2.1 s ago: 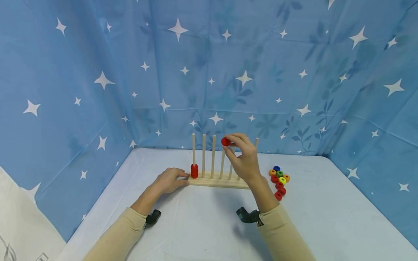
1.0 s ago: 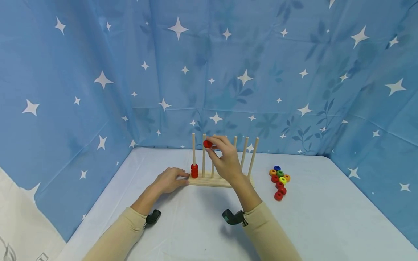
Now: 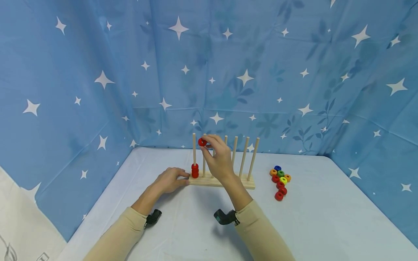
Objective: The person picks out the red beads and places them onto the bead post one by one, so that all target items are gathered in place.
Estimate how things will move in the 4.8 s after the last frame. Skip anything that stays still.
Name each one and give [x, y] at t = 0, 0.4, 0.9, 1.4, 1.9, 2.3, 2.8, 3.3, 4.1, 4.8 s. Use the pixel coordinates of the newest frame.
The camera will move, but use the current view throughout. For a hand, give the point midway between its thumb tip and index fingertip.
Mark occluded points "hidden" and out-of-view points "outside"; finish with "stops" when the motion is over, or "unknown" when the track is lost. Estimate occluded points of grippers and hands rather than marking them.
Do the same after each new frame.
red bead: [202, 142] [201, 140] [198, 139] [196, 135] stops
right hand: [203, 142] [202, 140] [199, 139] [197, 136] stops

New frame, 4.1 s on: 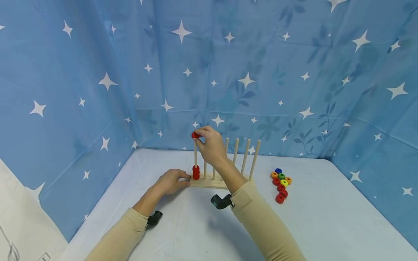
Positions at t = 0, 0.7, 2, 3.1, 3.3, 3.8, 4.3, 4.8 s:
red bead: [195, 135] [196, 136] [195, 137] [196, 138] [195, 149] [196, 164] stops
right hand: [196, 135] [196, 136] [196, 138] [196, 139] [196, 138] [199, 135] [207, 139] [213, 146]

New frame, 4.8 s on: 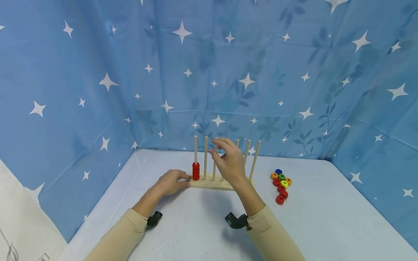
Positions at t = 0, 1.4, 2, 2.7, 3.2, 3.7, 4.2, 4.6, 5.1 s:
right hand: [213, 146] [247, 139] [264, 137] [269, 138] [273, 142] [276, 149] [278, 160] [280, 170] [283, 181]

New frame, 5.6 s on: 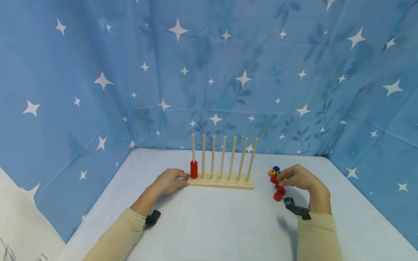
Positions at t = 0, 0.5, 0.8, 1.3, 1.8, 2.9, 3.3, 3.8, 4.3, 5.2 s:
red bead: [281, 191] [281, 191] [282, 192] [283, 191] [285, 190] [279, 169] [277, 165] [277, 157] [270, 152] [262, 146]
right hand: [283, 184] [283, 187] [284, 189] [287, 191] [288, 193] [280, 172] [277, 167] [277, 159] [271, 154] [263, 147]

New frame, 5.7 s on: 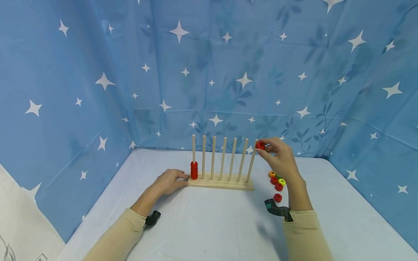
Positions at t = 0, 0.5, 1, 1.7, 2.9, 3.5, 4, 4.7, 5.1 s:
red bead: [260, 145] [257, 144] [249, 141] [234, 140] [214, 140] [204, 137] [200, 137] [195, 134] [195, 134]
right hand: [261, 146] [258, 145] [250, 142] [236, 141] [215, 140] [205, 138] [201, 137] [196, 135] [195, 135]

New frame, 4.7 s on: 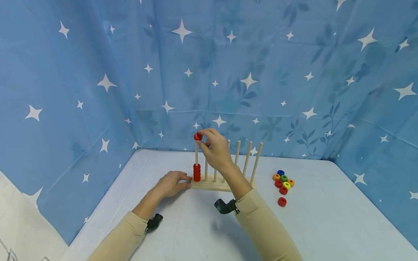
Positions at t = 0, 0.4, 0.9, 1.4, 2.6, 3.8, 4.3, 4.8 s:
red bead: [198, 136] [197, 136] [195, 137] [196, 164] stops
right hand: [199, 137] [198, 137] [197, 138] [199, 140] [206, 152] [232, 146] [248, 140] [262, 140]

